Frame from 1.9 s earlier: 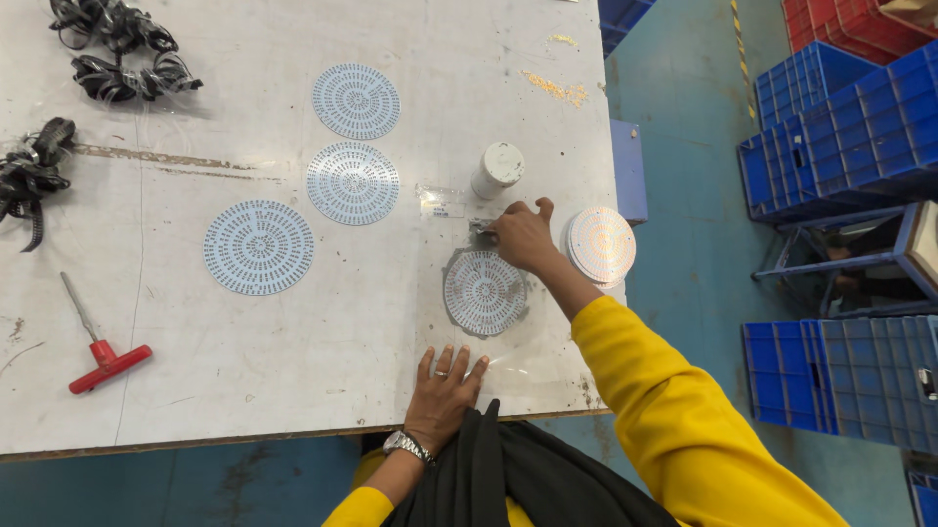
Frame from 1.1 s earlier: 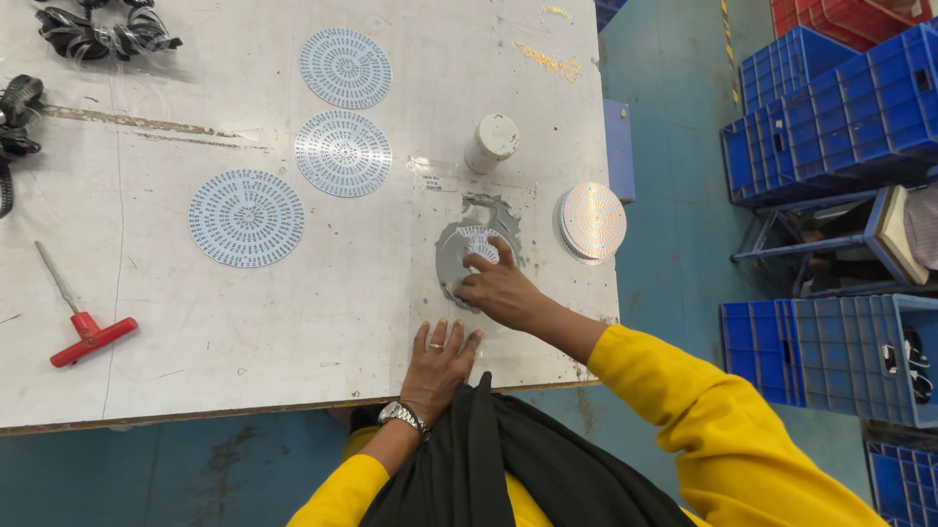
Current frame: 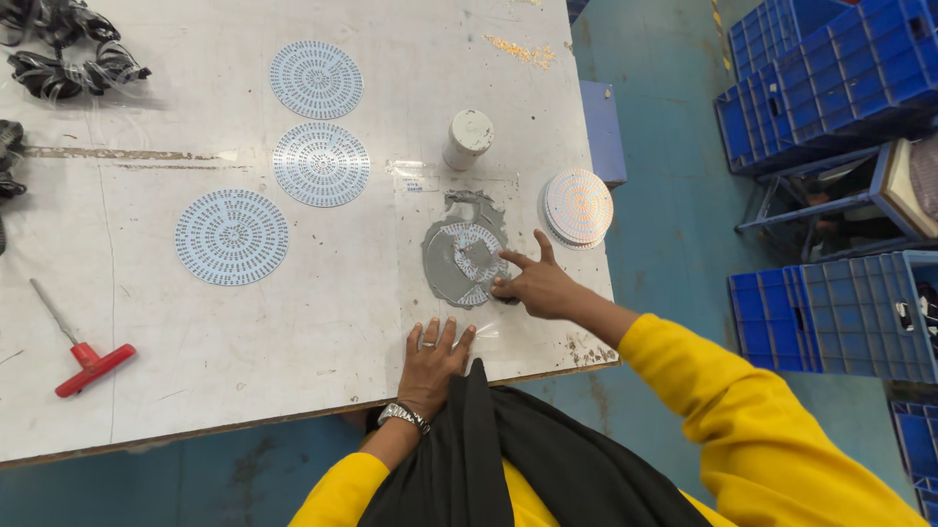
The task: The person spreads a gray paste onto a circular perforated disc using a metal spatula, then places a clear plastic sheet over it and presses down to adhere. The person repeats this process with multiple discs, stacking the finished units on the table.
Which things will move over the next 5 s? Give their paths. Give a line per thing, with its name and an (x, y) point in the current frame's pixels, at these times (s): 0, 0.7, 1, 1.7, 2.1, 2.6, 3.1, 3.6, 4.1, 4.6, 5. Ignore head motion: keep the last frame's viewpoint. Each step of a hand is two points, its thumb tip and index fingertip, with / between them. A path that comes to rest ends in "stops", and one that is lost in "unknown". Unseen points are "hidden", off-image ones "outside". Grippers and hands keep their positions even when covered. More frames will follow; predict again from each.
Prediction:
dark metal spatula: (503, 293) (468, 241) (496, 269) (465, 225) (495, 246) (476, 209) (459, 260) (439, 281) (476, 289) (457, 234) (487, 245)
right hand: (532, 290)/(497, 294) (489, 237)/(469, 249) (508, 270)/(496, 275) (485, 230)/(466, 234) (518, 238)/(497, 244) (490, 217)/(477, 213) (474, 258)/(455, 262) (456, 277)/(443, 283) (493, 299)/(485, 300) (476, 242)/(455, 245) (505, 245)/(485, 249)

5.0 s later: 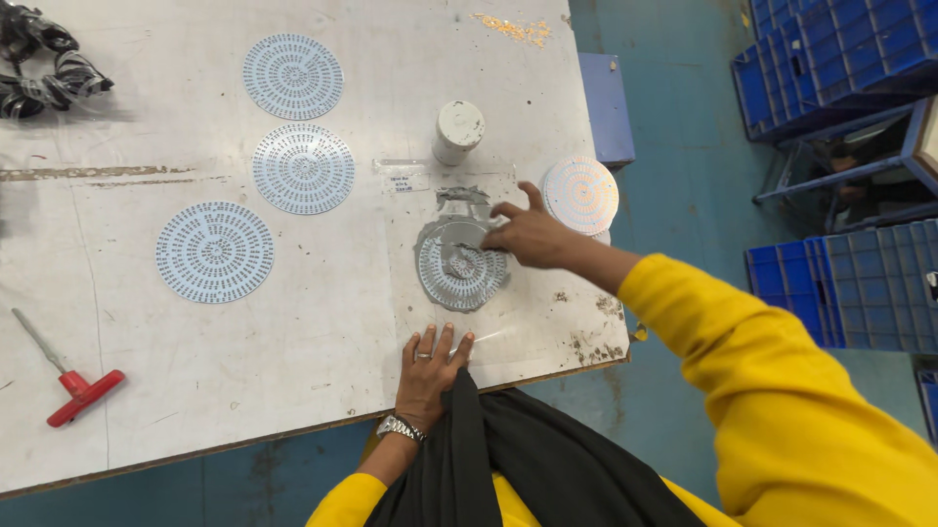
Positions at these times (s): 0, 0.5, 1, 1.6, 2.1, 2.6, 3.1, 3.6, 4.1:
dark metal spatula: (485, 244) (490, 305) (463, 234) (481, 307) (452, 268) (472, 259) (482, 302) (443, 228) (470, 298)
right hand: (504, 244)/(483, 249) (500, 318)/(486, 303) (486, 234)/(464, 237) (500, 319)/(481, 307) (473, 268)/(458, 278) (481, 261)/(466, 263) (499, 303)/(480, 304) (469, 228)/(440, 233) (488, 293)/(469, 302)

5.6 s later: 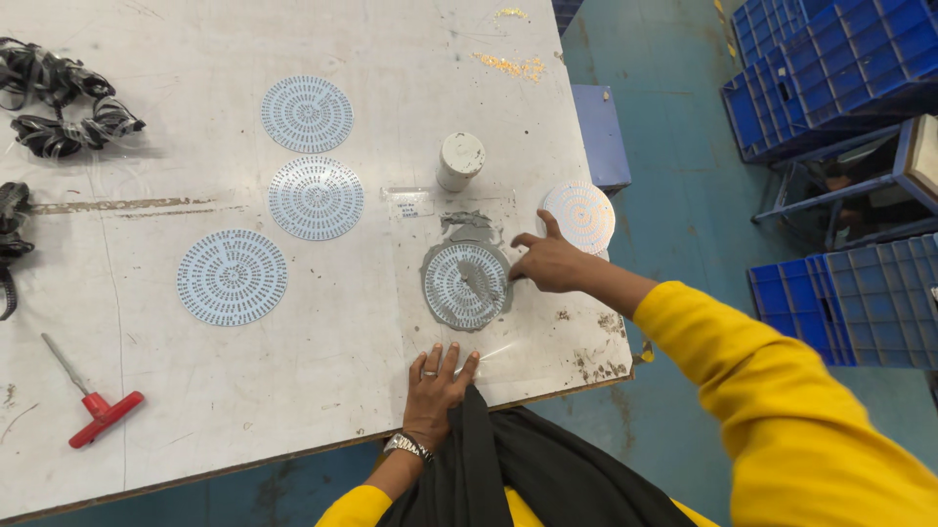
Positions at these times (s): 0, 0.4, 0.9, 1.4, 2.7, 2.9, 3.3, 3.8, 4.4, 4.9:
dark metal spatula: (514, 275) (497, 268) (435, 301) (484, 301) (468, 267) (495, 291) (483, 261) (446, 254) (471, 189) (463, 186)
left hand: (458, 383)/(474, 352) (464, 377)/(475, 351) (468, 379)/(476, 353) (467, 376)/(475, 350) (468, 375)/(475, 351) (468, 378)/(475, 352) (462, 388)/(474, 356) (470, 376)/(474, 351) (469, 374)/(473, 347) (478, 351)/(481, 335)
right hand: (531, 267)/(510, 275) (514, 266)/(493, 263) (452, 300)/(449, 307) (494, 305)/(484, 307) (476, 267)/(470, 273) (502, 293)/(496, 296) (497, 263)/(481, 270) (464, 255)/(449, 265) (477, 196)/(472, 123) (572, 219)/(582, 195)

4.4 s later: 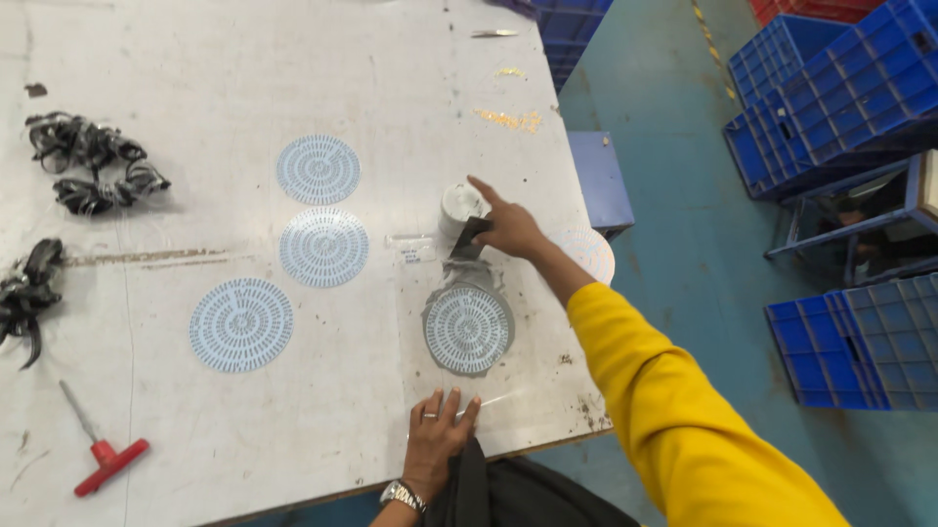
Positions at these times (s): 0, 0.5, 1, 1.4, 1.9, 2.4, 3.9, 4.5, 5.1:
clear plastic stencil sheet: (467, 326) (467, 328) (490, 286) (478, 290) (482, 272) (483, 281) (488, 318) (477, 326) (483, 306)
round perforated disc: (467, 328) (467, 328) (467, 341) (310, 402) stops
round perforated disc: (586, 259) (586, 259) (586, 259) (586, 259) (576, 265) (578, 264) (498, 323) (489, 327) (484, 335)
left hand: (471, 424)/(475, 395) (476, 403)/(480, 385) (492, 313)/(481, 318) (493, 343)/(496, 343) (465, 308)/(468, 306) (464, 313)/(464, 302) (499, 404)/(498, 386) (492, 417)/(496, 389) (491, 379)/(493, 352)
right hand: (478, 244)/(472, 176) (572, 265)/(581, 242) (502, 308)/(515, 287) (441, 348)/(430, 327) (555, 292)/(605, 256) (582, 285)/(612, 266) (560, 362)/(542, 322) (520, 368)/(535, 320) (512, 371)/(525, 335)

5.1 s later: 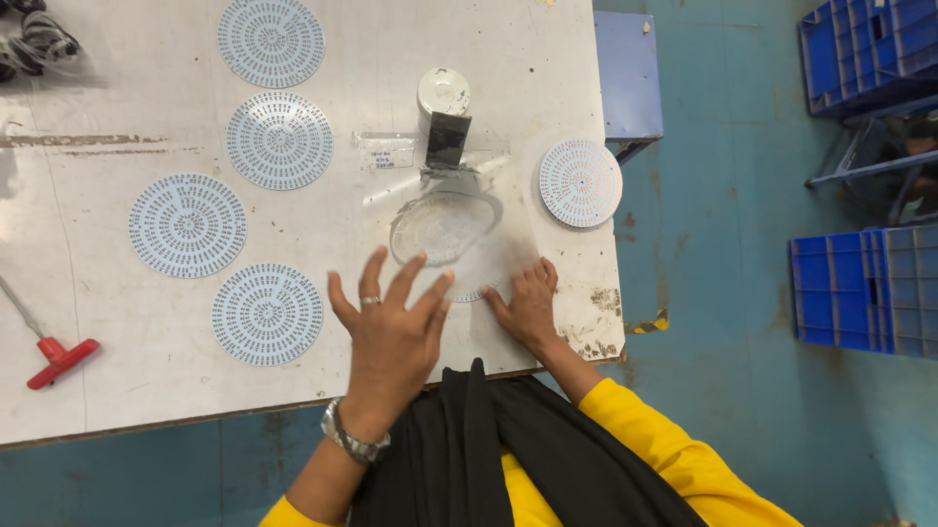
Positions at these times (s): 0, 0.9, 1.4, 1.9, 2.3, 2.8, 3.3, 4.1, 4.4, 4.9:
clear plastic stencil sheet: (444, 228) (449, 249) stops
round perforated disc: (460, 255) (450, 237) (445, 234) stops
left hand: (444, 308)/(449, 280) (454, 345)/(457, 314) stops
right hand: (486, 294)/(504, 258) (493, 289)/(519, 242) (486, 291)/(507, 241) (499, 290)/(508, 234) (493, 288)/(507, 231) (499, 287)/(504, 239) (495, 286)/(503, 241) (489, 286)/(499, 245) (485, 281)/(503, 236) (490, 282)/(501, 237)

